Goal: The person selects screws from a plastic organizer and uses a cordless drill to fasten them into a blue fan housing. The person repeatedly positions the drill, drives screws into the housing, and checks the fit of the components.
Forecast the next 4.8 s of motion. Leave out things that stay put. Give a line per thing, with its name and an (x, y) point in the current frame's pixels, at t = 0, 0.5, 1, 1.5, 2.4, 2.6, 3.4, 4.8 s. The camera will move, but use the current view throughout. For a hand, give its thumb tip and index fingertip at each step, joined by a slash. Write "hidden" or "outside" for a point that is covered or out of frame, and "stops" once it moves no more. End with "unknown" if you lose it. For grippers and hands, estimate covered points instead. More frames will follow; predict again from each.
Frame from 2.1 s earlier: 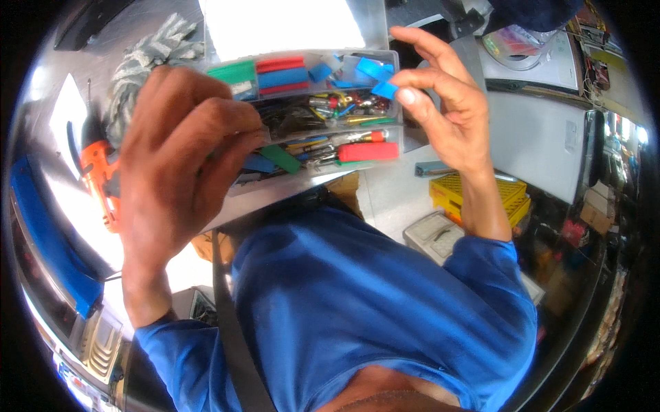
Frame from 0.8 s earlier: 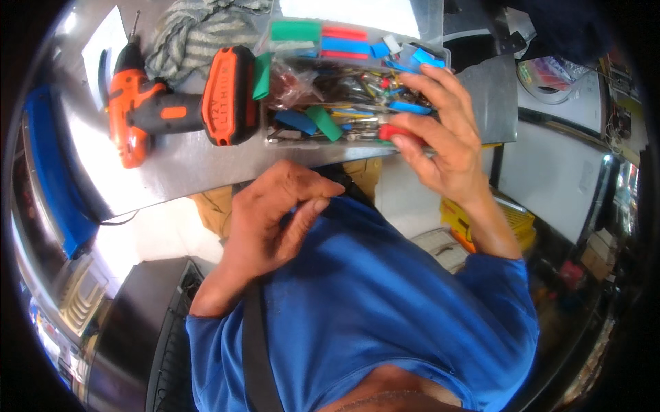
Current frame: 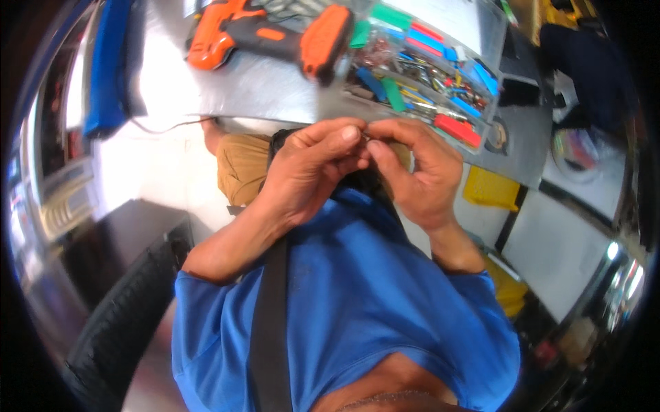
long blue housing: (107, 67) (107, 67) (107, 67) (107, 67) (93, 106) (95, 108) (107, 91) (103, 86)
small metal screw: (366, 137) (289, 136) (219, 106) hidden hidden (131, 131) hidden (96, 148)
left hand: (344, 128)/(364, 123) (268, 159)/(274, 162) (286, 181)/(286, 182) (214, 152)/(214, 150) (128, 149)/(88, 143) (116, 157)/(84, 135) (115, 136)/(97, 108) (116, 130)/(96, 104)
right hand: (372, 144)/(376, 129) (287, 141)/(285, 130) (223, 108)/(220, 96) (231, 81)/(231, 79) (152, 124)/(150, 126) (133, 132)/(131, 130) (116, 143)/(120, 135) (99, 148)/(96, 145)

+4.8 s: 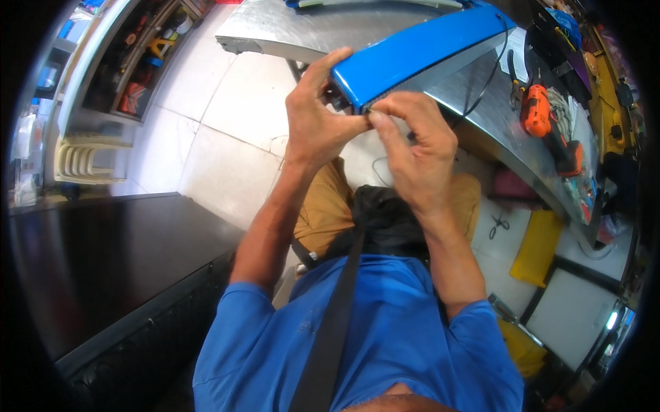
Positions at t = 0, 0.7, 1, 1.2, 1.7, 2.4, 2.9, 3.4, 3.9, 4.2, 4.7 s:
orange and black cordless drill: (537, 111) (537, 111) (537, 111) (537, 111) (537, 111) (540, 115) (502, 242) (459, 215) (449, 222) (437, 227) (470, 204)
small metal screw: (369, 111) (374, 108) (374, 106) (376, 107) (380, 108) (376, 103) (373, 100) (376, 101) stops
long silver screwdriver bit: hidden hidden hidden hidden hidden hidden (445, 128) (387, 128) (389, 127) (384, 129) (393, 124)
left hand: (382, 112)/(346, 54) (388, 110)/(354, 51) (390, 108)/(352, 50) (390, 105)/(354, 53) (386, 102)/(366, 62) (369, 98)/(356, 58) (384, 99)/(367, 59) stops
right hand: (375, 116)/(378, 109) (378, 116)/(384, 103) (378, 113)/(385, 98) (380, 113)/(390, 94) (389, 114)/(399, 94) (542, 134)/(547, 97) (477, 227)/(487, 216) (429, 219)/(438, 203) (435, 211)/(441, 185) (428, 213)/(437, 184) (435, 212)/(440, 199)

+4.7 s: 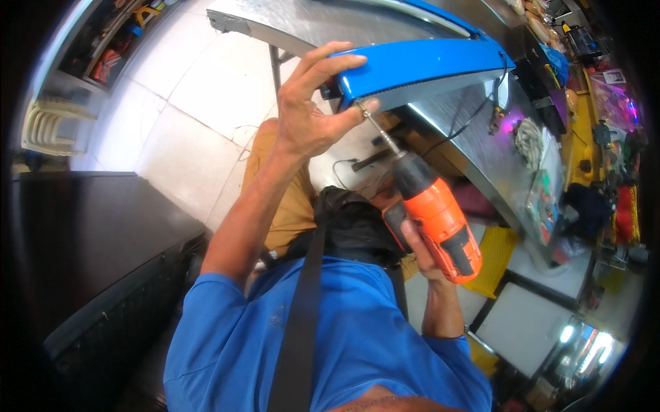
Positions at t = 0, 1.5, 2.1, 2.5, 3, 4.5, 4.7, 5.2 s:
orange and black cordless drill: (438, 218) hidden (439, 209) (439, 209) (433, 210) (424, 199) (424, 203) (427, 192)
small metal screw: (362, 108) (360, 104) (360, 104) (359, 104) (360, 104) (359, 95) (360, 95) (348, 93)
long silver screwdriver bit: (384, 134) hidden (382, 131) (381, 130) (380, 129) (376, 115) (375, 118) (361, 111)
left hand: (370, 108)/(363, 64) (364, 105)/(360, 62) (363, 105)/(360, 61) (361, 104)/(361, 60) (365, 106)/(362, 61) (371, 100)/(361, 53) (372, 108)/(359, 49) (338, 104)/(339, 45)

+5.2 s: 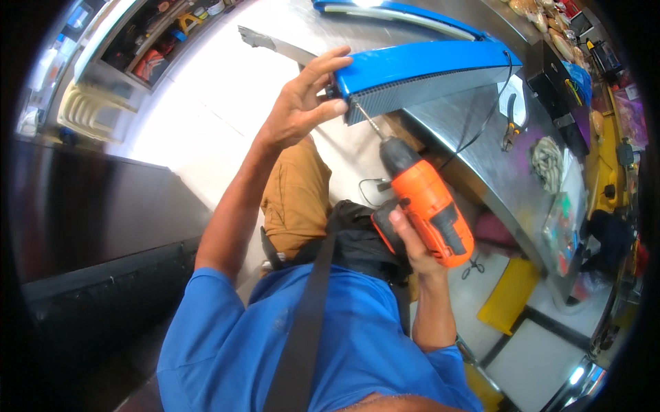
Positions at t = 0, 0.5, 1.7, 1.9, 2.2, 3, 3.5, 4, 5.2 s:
orange and black cordless drill: (427, 202) (429, 196) (531, 196) (514, 172) (500, 143) (493, 137) stops
long blue housing: (428, 72) (428, 70) (434, 73) (440, 73) (442, 73) (445, 77) (446, 79) (442, 77) (436, 74)
small metal screw: (357, 104) (357, 104) hidden hidden hidden hidden hidden hidden (373, 100)
long silver screwdriver bit: (371, 123) (371, 121) (528, 108) (511, 107) hidden hidden hidden hidden hidden
left hand: (346, 113)/(350, 60) (355, 122)/(352, 67) (392, 124)/(348, 47) (400, 123)/(351, 45) (398, 122)/(359, 51) (389, 110)/(353, 53) (391, 114)/(357, 52) (387, 116)/(358, 54) (375, 117)/(375, 53)
right hand: (390, 217)/(396, 208) (392, 214)/(400, 203) (499, 201)/(517, 185) (505, 193)/(526, 167) (513, 168)/(527, 143) (379, 111)/(386, 103) (378, 112)/(388, 99) (371, 112)/(379, 106) (374, 109)/(385, 100)

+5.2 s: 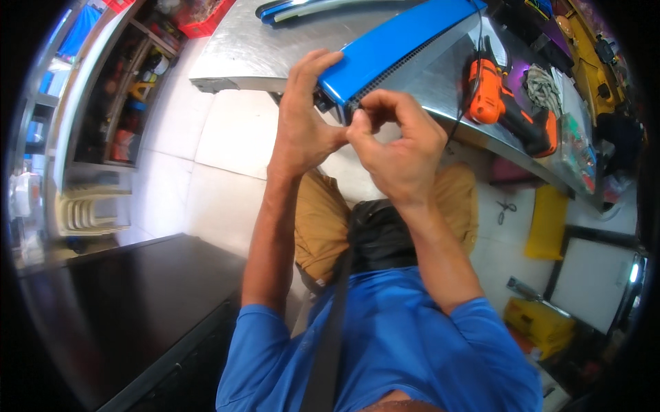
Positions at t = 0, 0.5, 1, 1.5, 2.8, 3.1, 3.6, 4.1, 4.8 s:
orange and black cordless drill: (487, 93) (487, 93) (487, 93) (487, 93) (487, 85) (568, 145) (510, 267) (458, 269) (458, 264)
long blue housing: (402, 46) (395, 51) (394, 50) (397, 52) (367, 31) stops
small metal screw: (357, 106) (347, 109) (361, 111) (373, 114) hidden hidden hidden hidden hidden
left hand: (364, 118)/(336, 54) (352, 119)/(327, 56) (351, 121)/(326, 57) (357, 120)/(328, 56) (442, 112)/(447, 93) (478, 97)/(483, 82) (584, 138)/(586, 136) (575, 141)/(579, 142) (572, 147)/(576, 141)
right hand: (361, 115)/(369, 102) (351, 117)/(360, 110) (348, 119)/(357, 115) (383, 111)/(388, 119) (498, 120)/(499, 73) (547, 176)/(581, 139) (514, 256)/(517, 248) (454, 274)/(475, 257) (458, 266)/(474, 251)

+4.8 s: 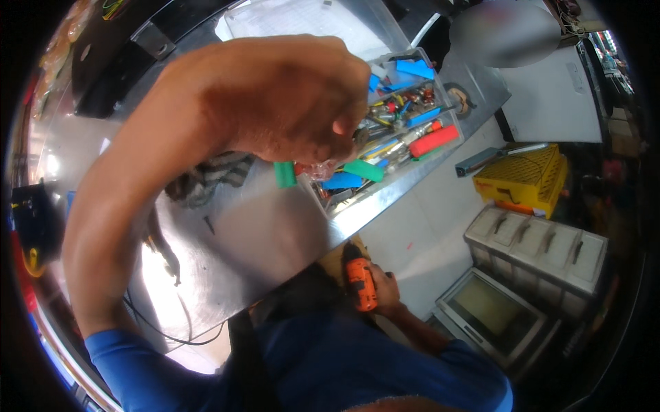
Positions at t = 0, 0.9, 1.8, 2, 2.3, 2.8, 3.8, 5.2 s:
orange and black cordless drill: (360, 280) (357, 279) (353, 277) (355, 297) (376, 350) (337, 358) (337, 321) (307, 355)
long silver screwdriver bit: hidden hidden hidden (316, 278) (300, 351) (242, 363) hidden (170, 357)
thin dark drill bit: hidden hidden (254, 252) (213, 258) (199, 266) (199, 266) hidden (209, 375)
left hand: (335, 145)/(337, 120) (385, 115)/(386, 108) (248, 279)/(255, 268) (218, 278)/(214, 267) (299, 369)/(279, 324) (286, 372)/(289, 357) (200, 233)/(183, 220) (199, 366)/(216, 357)
right hand: (357, 291)/(364, 259) (351, 289)/(363, 256) (349, 286)/(351, 253) (350, 298)/(347, 271) (353, 352)/(346, 337) (310, 335)/(316, 322) (326, 306)/(325, 295) (294, 352)/(282, 336)

